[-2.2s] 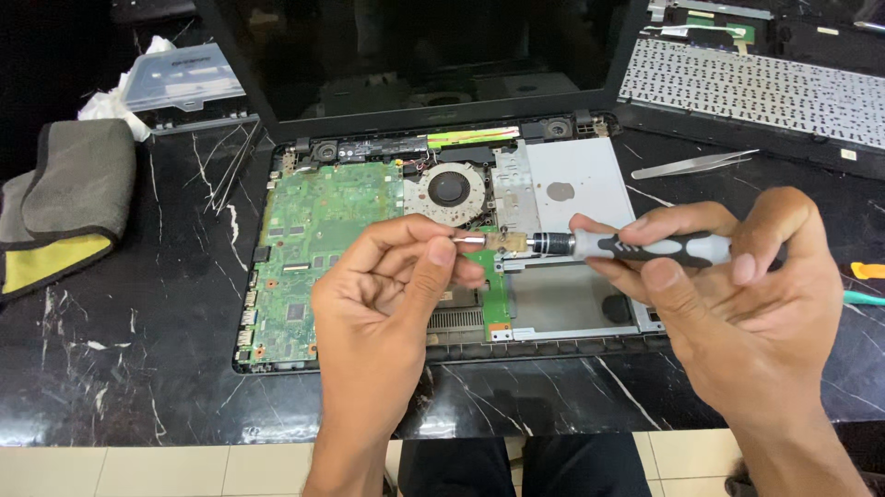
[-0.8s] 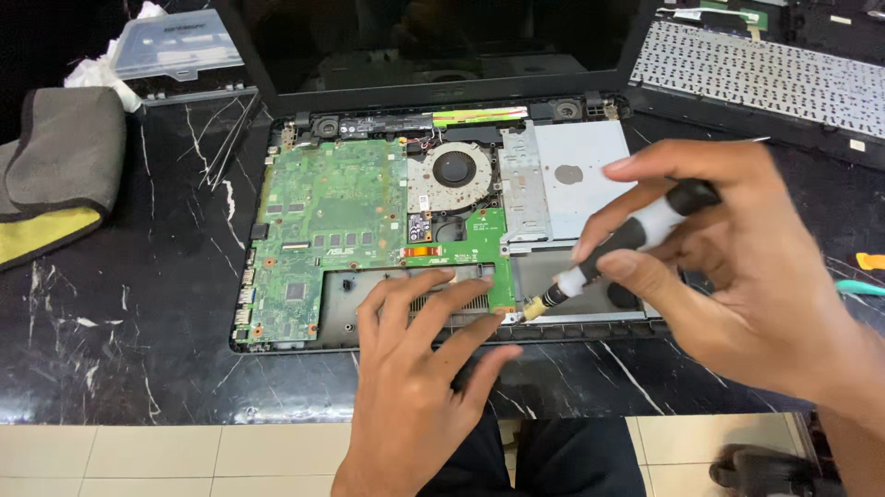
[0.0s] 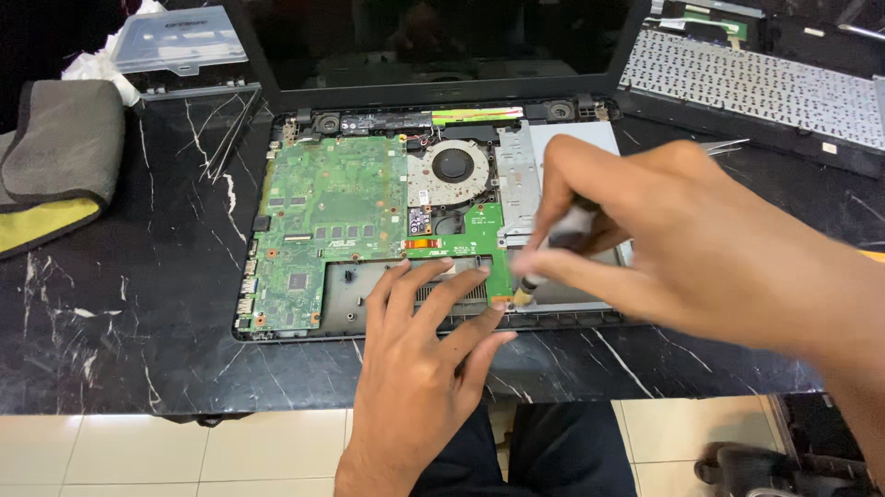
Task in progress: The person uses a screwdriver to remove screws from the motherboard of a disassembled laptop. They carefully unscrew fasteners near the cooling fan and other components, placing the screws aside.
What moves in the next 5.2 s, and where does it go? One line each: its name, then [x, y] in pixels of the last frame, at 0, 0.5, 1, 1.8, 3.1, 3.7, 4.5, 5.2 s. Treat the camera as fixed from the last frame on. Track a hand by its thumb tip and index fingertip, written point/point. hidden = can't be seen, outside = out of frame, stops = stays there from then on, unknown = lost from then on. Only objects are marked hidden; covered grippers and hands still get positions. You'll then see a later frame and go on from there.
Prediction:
black and white precision screwdriver: [556, 242] [551, 236] [548, 237] [557, 250] [569, 253] [570, 288] [557, 291] [566, 274]
left hand: [510, 328]/[500, 309] [510, 331]/[504, 311] [509, 334]/[502, 308] [510, 333]/[503, 311] [501, 332]/[474, 286] [512, 330]/[489, 291] [510, 334]/[486, 295] [511, 334]/[483, 298]
right hand: [525, 278]/[561, 243] [528, 277]/[553, 228] [509, 278]/[552, 217] [510, 285]/[548, 237] [558, 289]/[520, 252] [583, 315]/[559, 266] [516, 323]/[564, 284] [540, 328]/[550, 255]

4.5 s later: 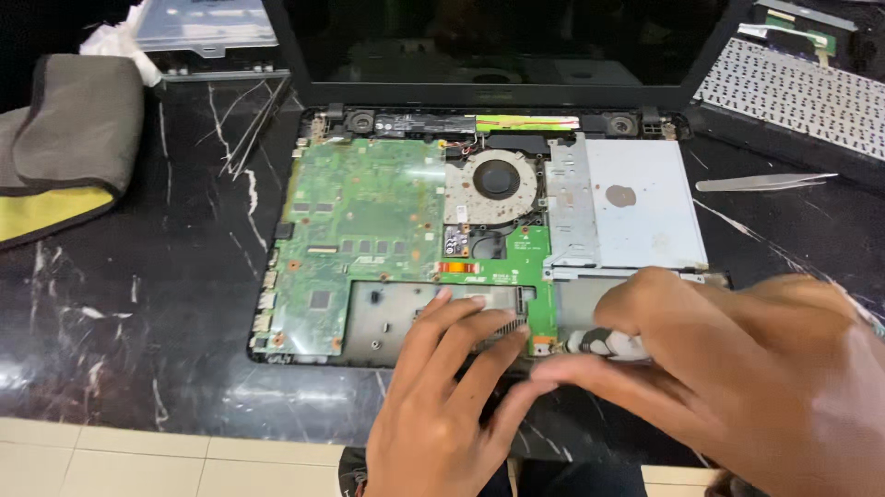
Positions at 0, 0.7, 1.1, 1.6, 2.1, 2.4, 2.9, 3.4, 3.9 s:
black and white precision screwdriver: [611, 344] [621, 323] [865, 231] [813, 317] [864, 339] [860, 345] [831, 358] [811, 364] [783, 362]
left hand: [550, 382]/[524, 335] [550, 382]/[522, 339] [559, 387]/[530, 329] [678, 311]/[683, 268] [759, 315]/[761, 293] [776, 324]/[791, 311] [750, 322]/[754, 331] [660, 333]/[650, 327] [679, 332]/[682, 334]
right hand: [560, 375]/[619, 335] [585, 380]/[603, 297] outside [828, 318]/outside outside [876, 347]/outside [847, 353]/outside [846, 359]/outside [826, 375]/[846, 368]

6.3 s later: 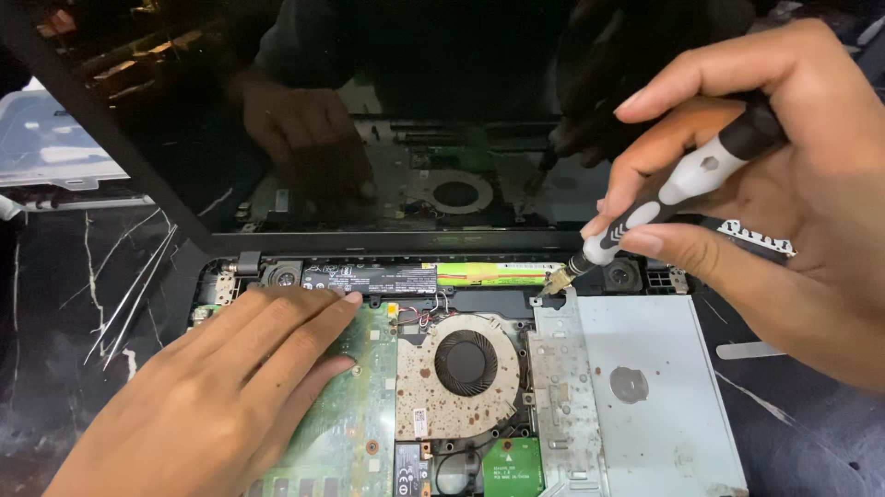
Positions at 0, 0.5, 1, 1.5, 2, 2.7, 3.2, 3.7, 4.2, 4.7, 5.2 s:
black and white precision screwdriver: hidden hidden [538, 224] [461, 204] [452, 217] [455, 220] [469, 220] [461, 194] [279, 222] [340, 222] [255, 238]
left hand: [346, 366]/[346, 303] [351, 374]/[361, 310] [353, 376]/[358, 308] [353, 377]/[348, 302] [349, 375]/[347, 306] [174, 318]/[225, 233] [166, 335]/[242, 246] [187, 332]/[249, 252] [319, 452]/[261, 260] [336, 414]/[285, 260] [335, 411]/[270, 263]

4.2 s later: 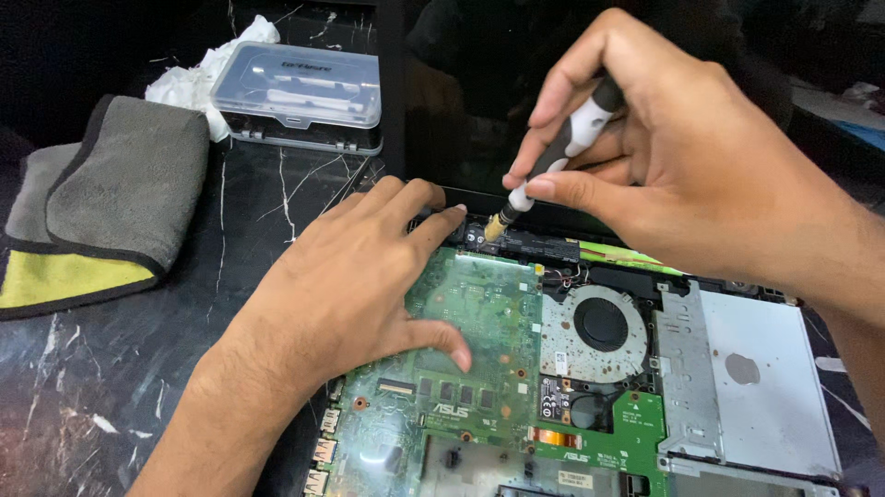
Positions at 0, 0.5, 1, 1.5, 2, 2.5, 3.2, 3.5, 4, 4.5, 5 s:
black and white precision screwdriver: [550, 160] [584, 171] [527, 169] [484, 175] [487, 177] [479, 171] [488, 169] [485, 167] [483, 170] [493, 178] [656, 166]
left hand: [478, 368]/[455, 204] [499, 339]/[474, 208] [488, 340]/[454, 209] [490, 339]/[455, 220] [489, 339]/[434, 210] [489, 339]/[439, 208] [490, 335]/[434, 213] [489, 337]/[436, 210] [491, 335]/[438, 211] [490, 337]/[441, 210] [492, 273]/[477, 233]
right hand: [529, 185]/[550, 124] [570, 191]/[579, 132] [510, 194]/[513, 135] [467, 202]/[466, 159] [430, 222]/[474, 153] [453, 205]/[461, 144] [430, 215]/[479, 146] [432, 209]/[485, 138] [450, 199]/[474, 148] [468, 215]/[482, 153] [616, 170]/[718, 121]

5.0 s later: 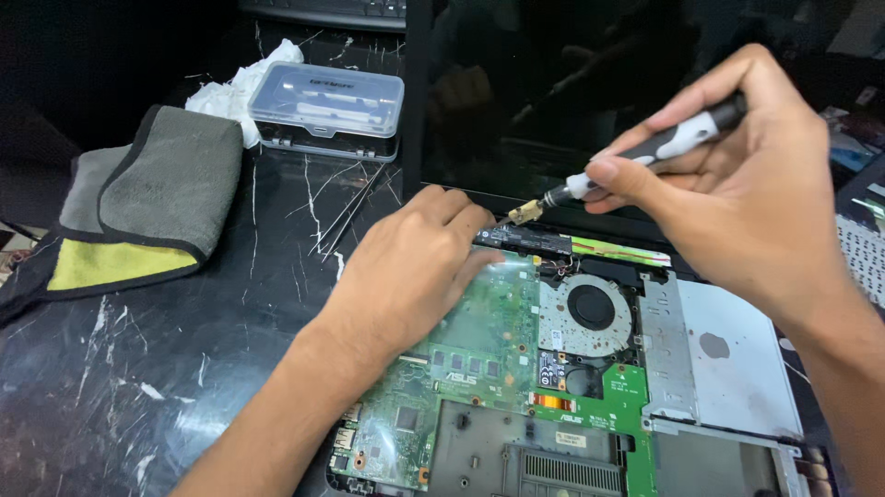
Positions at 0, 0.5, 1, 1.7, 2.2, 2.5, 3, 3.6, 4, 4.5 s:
black and white precision screwdriver: [625, 164] [663, 174] [656, 177] [641, 193] [643, 206] [651, 212] [669, 201] [690, 200] [696, 206] [667, 209]
left hand: [493, 262]/[480, 228] [512, 222]/[520, 211] [495, 221]/[516, 213] [527, 212]/[525, 227] [505, 230]/[555, 217] [534, 243]/[544, 247] [502, 191]/[506, 196] [511, 219]/[500, 208] [506, 217]/[500, 214] [510, 213]/[500, 204]
right hand: [595, 168]/[670, 128] [646, 167]/[729, 143] [649, 154]/[722, 140] [634, 171]/[703, 164] [629, 191]/[699, 175] [634, 201]/[702, 181] [668, 188]/[751, 173] [705, 179]/[797, 176] [713, 196]/[810, 188] [685, 197]/[764, 201]

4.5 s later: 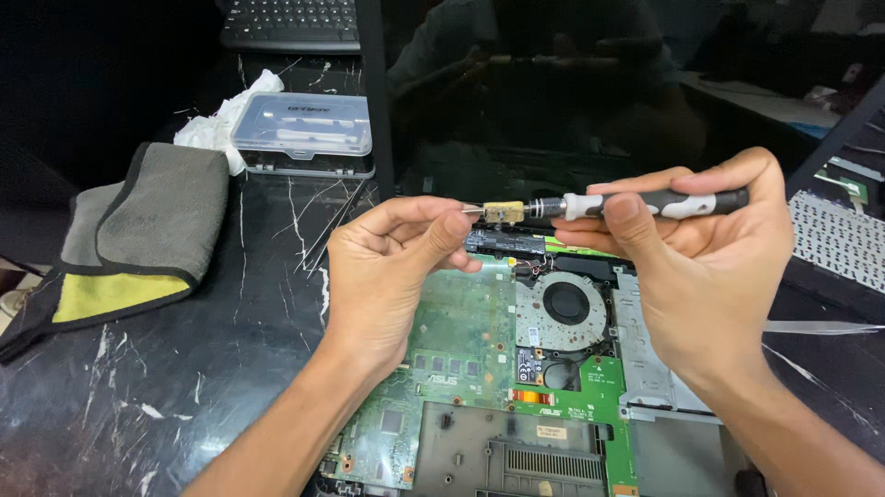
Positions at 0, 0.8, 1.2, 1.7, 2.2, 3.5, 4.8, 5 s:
black and white precision screwdriver: [606, 206] [608, 200] [607, 203] [611, 155] [479, 167] [394, 182] [371, 184] [377, 187]
left hand: [465, 220]/[458, 211] [462, 213]/[467, 198] [464, 214]/[471, 199] [421, 190]/[435, 141] [440, 305]/[380, 226] [440, 304]/[364, 213] [443, 300]/[349, 213] [440, 300]/[353, 207]
right hand: [620, 193]/[691, 191] [624, 189]/[702, 191] [624, 194]/[702, 193] [610, 138]/[686, 91] [457, 186]/[462, 98] [373, 203]/[375, 147] [362, 204]/[349, 154] [354, 203]/[355, 157]

